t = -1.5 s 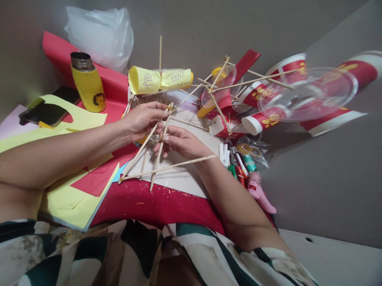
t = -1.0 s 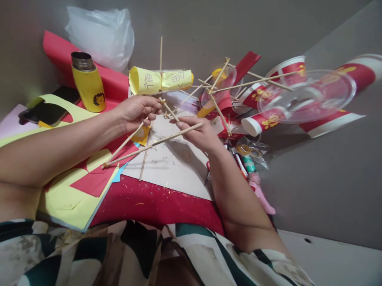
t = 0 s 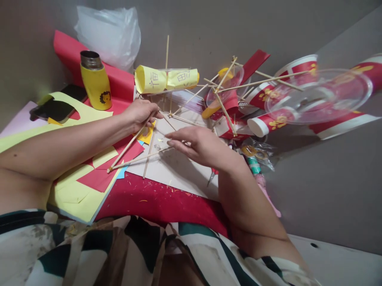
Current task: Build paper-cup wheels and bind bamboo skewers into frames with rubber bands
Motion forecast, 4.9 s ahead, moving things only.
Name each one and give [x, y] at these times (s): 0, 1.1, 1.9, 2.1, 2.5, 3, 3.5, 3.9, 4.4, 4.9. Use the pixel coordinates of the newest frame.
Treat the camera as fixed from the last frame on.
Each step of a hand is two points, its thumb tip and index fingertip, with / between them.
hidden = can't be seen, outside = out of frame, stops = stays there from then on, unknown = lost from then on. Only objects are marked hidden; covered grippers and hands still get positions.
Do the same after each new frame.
bound bamboo skewer frame: [133, 141] [147, 151] [152, 156] [151, 156] [149, 155] [153, 158] [160, 144] [159, 144] [161, 146] [162, 146]
bamboo skewer: [148, 156] [167, 182] [173, 188] [171, 189] [172, 189] [175, 189] [188, 184] [189, 180] [194, 181] [194, 170]
yellow rubber band: [109, 170] [141, 182] [144, 189] [144, 189] [143, 189] [147, 190] [162, 182] [163, 179] stops
left hand: [159, 112]/[156, 109] [153, 120]/[152, 125] [151, 119]/[148, 121] [157, 114]/[158, 116] unknown
right hand: [169, 143]/[165, 142] [193, 181]/[190, 180] [200, 190]/[196, 189] [200, 189]/[196, 188] [201, 189]/[197, 189] [202, 192]/[200, 194] [208, 185]/[203, 186] [207, 182]/[204, 185] [210, 183]/[210, 189] unknown

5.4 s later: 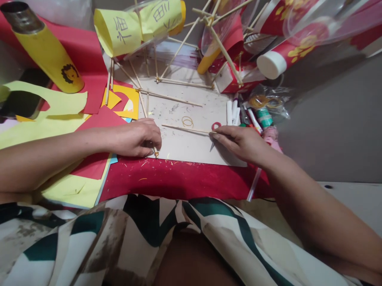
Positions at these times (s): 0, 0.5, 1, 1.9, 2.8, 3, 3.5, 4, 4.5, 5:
bound bamboo skewer frame: [146, 117] [147, 116] [146, 117] [143, 121] [142, 115] [142, 115] [101, 144] [73, 131] [87, 124] [92, 126]
bamboo skewer: [192, 130] [196, 136] [196, 136] [196, 136] [196, 136] [187, 134] [199, 113] [196, 124] [183, 127] [173, 129]
yellow rubber band: [156, 153] [162, 150] [164, 157] [173, 157] hidden hidden [193, 90] [183, 55] [166, 85] [160, 90]
left hand: [153, 151]/[156, 154] [159, 147]/[160, 146] [157, 144]/[158, 148] [175, 162]/[175, 157] [157, 145]/[159, 148] [161, 148]/[157, 151] [161, 91]/[167, 90] [142, 45]/[147, 32] [142, 62]/[143, 66] [148, 65]/[141, 70]
right hand: [214, 135]/[209, 136] [163, 155]/[166, 156] [165, 160]/[174, 168] [171, 160]/[179, 161] [185, 135]/[178, 126] [182, 135]/[180, 137] [190, 97]/[192, 104] [165, 76]/[179, 83] [158, 97]/[166, 99] [152, 100]/[160, 102]

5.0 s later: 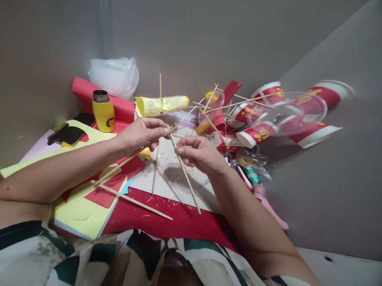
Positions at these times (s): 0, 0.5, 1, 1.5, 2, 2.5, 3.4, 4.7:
bound bamboo skewer frame: [128, 160] [136, 163] [136, 167] [137, 175] [139, 183] [140, 181] [142, 180] [138, 184]
bamboo skewer: [185, 173] [168, 171] [146, 176] [147, 186] [144, 186] [143, 181] [144, 181] [141, 185]
yellow rubber band: [178, 146] [173, 144] [195, 132] [185, 143] [180, 154] [181, 150] [178, 150] [177, 154]
left hand: [173, 132]/[169, 134] [172, 134]/[172, 132] [178, 141]/[178, 141] [184, 155]/[178, 161] [182, 161]/[182, 168] [180, 157]/[178, 159] [181, 154]/[174, 147] [177, 157]/[177, 156]
right hand: [173, 152]/[176, 152] [167, 149]/[169, 153] [183, 138]/[182, 132] [178, 150]/[175, 148] [176, 156]/[182, 154] [178, 156]/[182, 155] [180, 160]/[182, 163] [181, 160]/[176, 160]

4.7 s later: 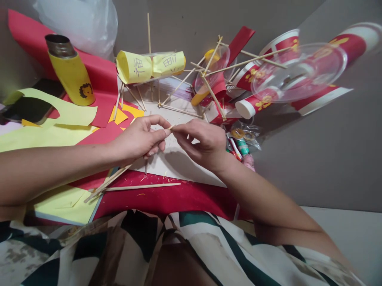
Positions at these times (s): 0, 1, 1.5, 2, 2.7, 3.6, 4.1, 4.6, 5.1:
bound bamboo skewer frame: [127, 167] [129, 165] [117, 170] [126, 166] [135, 158] [137, 156] [133, 149] [132, 151] [126, 147]
bamboo skewer: [128, 168] [130, 166] [119, 172] [128, 167] [136, 163] [151, 158] [171, 151] [176, 139] [174, 132]
yellow rubber band: [171, 129] [175, 124] [174, 138] [167, 129] [160, 117] [158, 112] [157, 109] [156, 115] [148, 114]
left hand: [171, 133]/[170, 131] [177, 128]/[169, 128] [176, 145]/[173, 146] [170, 135]/[167, 133] [161, 123]/[159, 121] [161, 118]/[157, 118] [161, 119]/[159, 119] [157, 116]/[159, 117] [151, 117]/[150, 114]
right hand: [175, 135]/[170, 136] [177, 130]/[176, 133] [174, 136]/[173, 134] [171, 131]/[168, 134] [165, 140]/[167, 149] [140, 159]/[149, 162] [165, 154]/[173, 160] [179, 147]/[178, 152] [188, 141]/[185, 138]

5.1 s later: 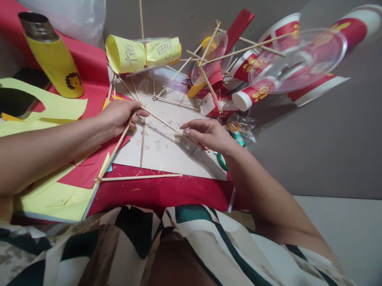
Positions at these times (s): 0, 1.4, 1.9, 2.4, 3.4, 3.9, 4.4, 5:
bound bamboo skewer frame: [119, 142] [110, 134] [109, 135] [108, 133] [106, 133] [107, 131] [109, 135] [107, 130]
bamboo skewer: [169, 126] [156, 121] [163, 113] [159, 114] [161, 105] [158, 106] [154, 121] [158, 109]
bamboo skewer: [143, 141] [143, 141] [143, 141] [143, 141] [142, 136] [180, 135] [178, 168] [173, 167]
yellow rubber band: [141, 106] [127, 98] [125, 98] [122, 97] [119, 94] [119, 93] [125, 100] [121, 88]
yellow rubber band: [178, 138] [183, 130] [196, 122] [192, 124] hidden hidden hidden hidden
left hand: [145, 110]/[143, 107] [130, 100]/[128, 97] [129, 99]/[128, 96] [125, 97]/[125, 92] [123, 92]/[120, 88] [121, 96]/[121, 88] [129, 103]/[131, 99] [123, 92]/[125, 86]
right hand: [183, 134]/[180, 131] [186, 132]/[186, 135] [197, 113]/[198, 108] [190, 124]/[190, 122] [144, 126]/[147, 129] [178, 128]/[186, 128] [171, 176]/[171, 175] [179, 168]/[179, 170]

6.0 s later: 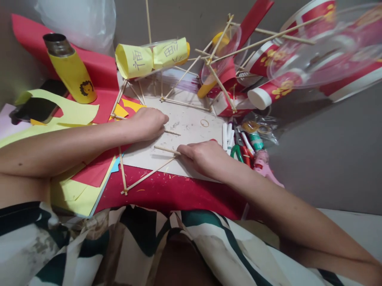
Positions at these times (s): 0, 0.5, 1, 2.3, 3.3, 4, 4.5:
bound bamboo skewer frame: [121, 156] [122, 161] [122, 155] [123, 158] [124, 162] [124, 161] [125, 164]
bamboo skewer: [166, 132] [165, 118] [163, 108] [168, 89] [165, 86] [167, 93] hidden
bamboo skewer: [181, 153] [194, 149] [185, 137] [176, 134] [172, 132] [172, 141] [171, 141]
yellow rubber band: hidden hidden hidden hidden hidden [185, 103] [173, 90]
left hand: [162, 127]/[159, 127] [160, 118]/[160, 119] [158, 113]/[167, 112] [174, 92]/[173, 103] [171, 92]/[170, 103] [174, 100]/[172, 111] [181, 102]/[172, 99]
right hand: [182, 155]/[184, 157] [187, 148]/[189, 157] [176, 129]/[175, 132] [168, 125]/[163, 124] [165, 124]/[160, 125] [188, 110]/[197, 108] [166, 96]/[167, 91]

